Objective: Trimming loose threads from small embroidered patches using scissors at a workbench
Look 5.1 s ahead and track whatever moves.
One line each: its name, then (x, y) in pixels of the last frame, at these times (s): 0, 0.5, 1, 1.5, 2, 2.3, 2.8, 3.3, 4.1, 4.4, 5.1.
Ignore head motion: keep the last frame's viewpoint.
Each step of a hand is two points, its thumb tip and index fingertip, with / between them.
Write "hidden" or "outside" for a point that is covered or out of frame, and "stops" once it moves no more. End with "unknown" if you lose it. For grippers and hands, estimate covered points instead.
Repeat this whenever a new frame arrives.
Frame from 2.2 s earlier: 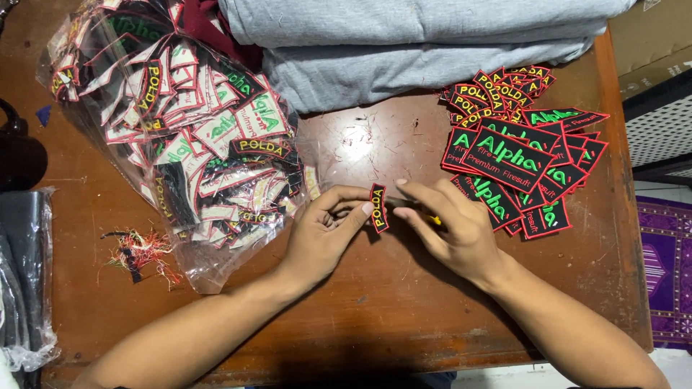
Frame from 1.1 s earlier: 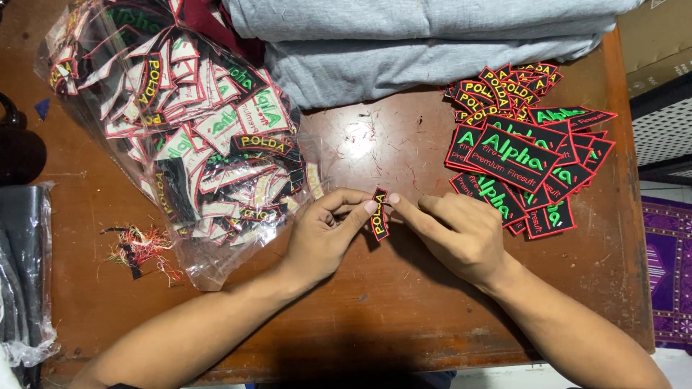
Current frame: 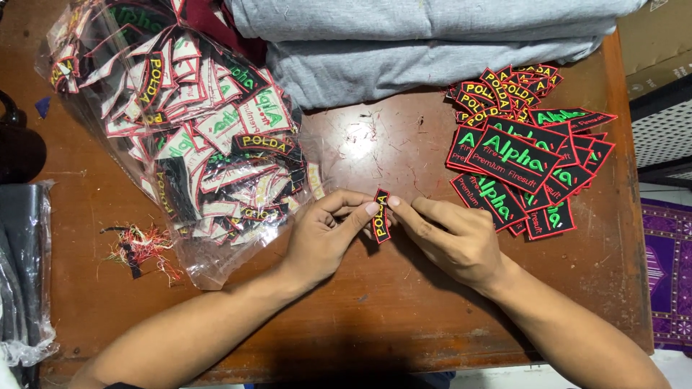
small curved black POLDA patch with red border: (381, 215) (380, 213) (380, 214) (382, 215) (379, 211) (385, 221) (388, 231) (390, 210) (382, 201) stops
yellow-handled thread snips: (409, 215) (409, 214) (407, 214) (407, 215) (414, 209) (432, 207) (430, 212) (436, 201) (417, 213) (417, 213) (411, 213)
left hand: (372, 205)/(377, 199) (373, 204)/(377, 196) (374, 206)/(380, 200) (373, 207)/(379, 200) (371, 203)/(376, 194) (381, 213)/(386, 206) (386, 220)/(393, 217) (384, 214)/(390, 208) (375, 205)/(381, 196) (379, 208)/(384, 199) (381, 212)/(387, 204)
right hand: (403, 214)/(390, 206) (399, 213)/(390, 201) (396, 215)/(386, 203) (398, 217)/(388, 205) (404, 210)/(396, 198) (409, 205)/(401, 191) (402, 215)/(403, 215) (405, 201)/(403, 198) (404, 209)/(397, 189) (403, 209)/(396, 190) (410, 212)/(398, 201)

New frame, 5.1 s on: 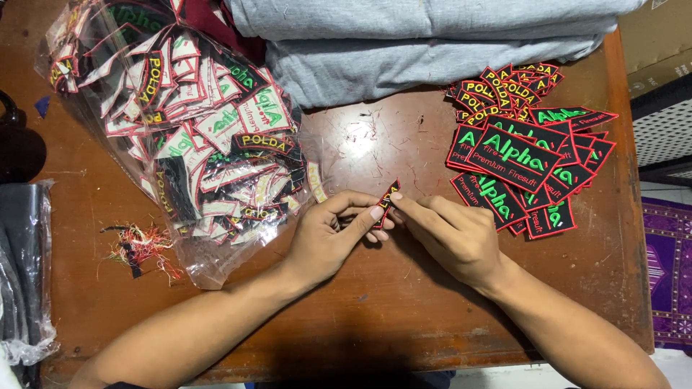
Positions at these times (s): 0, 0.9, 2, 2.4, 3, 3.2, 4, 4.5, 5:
right hand: (410, 212)/(398, 201) (405, 219)/(396, 207) (401, 224)/(391, 216) (412, 205)/(407, 191) (405, 212)/(399, 197) (404, 214)/(399, 197) (407, 218)/(395, 206) (404, 216)/(395, 206) (403, 214)/(400, 195)

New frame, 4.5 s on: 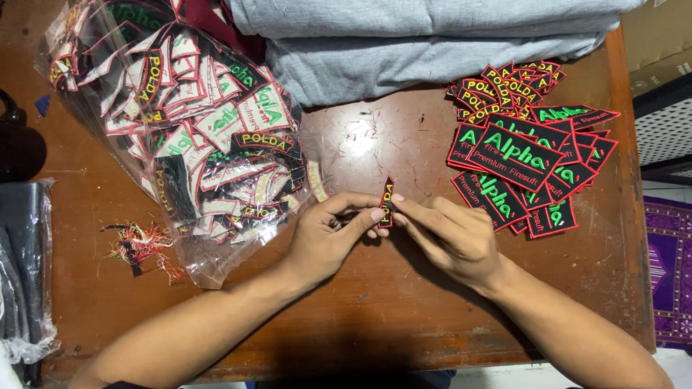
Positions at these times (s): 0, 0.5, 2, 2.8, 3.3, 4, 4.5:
small curved black POLDA patch with red border: (387, 202) (387, 199) (387, 201) (374, 200) (372, 203) stops
yellow-handled thread snips: (411, 215) (418, 216) (433, 207) (420, 193) (414, 198) stops
left hand: (383, 214)/(387, 204) (378, 209)/(383, 197) (380, 208)/(382, 203) (369, 203)/(368, 195) (373, 207)/(370, 204) (379, 213)/(377, 208) (378, 213)/(378, 206)
right hand: (405, 215)/(396, 205) (403, 213)/(400, 194) (405, 208)/(406, 203) (412, 200)/(411, 174) (407, 208)/(400, 193) stops

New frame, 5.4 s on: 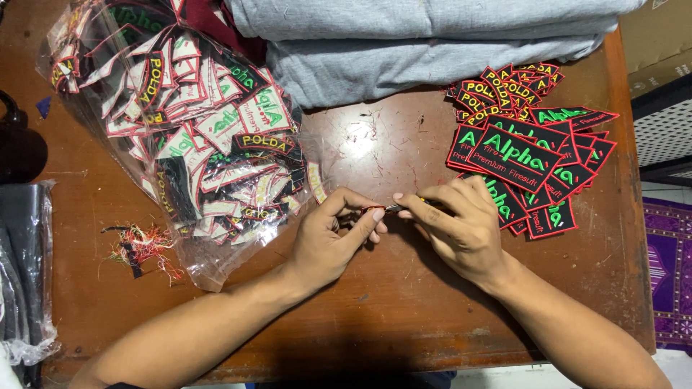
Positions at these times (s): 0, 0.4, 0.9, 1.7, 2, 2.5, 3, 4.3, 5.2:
small curved black POLDA patch with red border: (376, 209) (374, 203) (377, 210) (382, 214) (383, 211) (375, 206) (374, 208) (379, 212) (389, 221)
yellow-handled thread snips: (413, 205) (431, 199) (432, 206) (430, 208) (433, 204) (415, 212) (414, 215) (427, 218) (427, 210)
left hand: (380, 215)/(381, 210) (369, 206)/(371, 199) (383, 219)/(383, 198) (380, 211)/(389, 209) (385, 218)/(390, 205) (379, 208)/(389, 210) (379, 211)/(388, 212) (381, 214)/(385, 209) (388, 222)/(393, 209)
right hand: (408, 213)/(399, 200) (424, 193)/(411, 166) (403, 208)/(403, 203) (408, 213)/(403, 208) (411, 206)/(408, 201) (400, 211)/(393, 189) (401, 215)/(393, 194) (405, 218)/(399, 200) (402, 212)/(406, 227)

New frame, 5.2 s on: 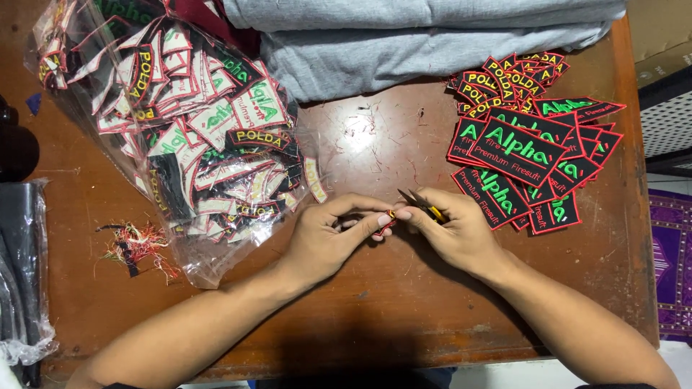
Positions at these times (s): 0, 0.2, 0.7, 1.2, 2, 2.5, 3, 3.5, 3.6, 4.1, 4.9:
yellow-handled thread snips: (426, 207) (431, 192) (414, 201) stops
right hand: (400, 210)/(404, 225) (433, 189)/(405, 201) (398, 212)/(393, 188) (404, 215)/(396, 202) stops

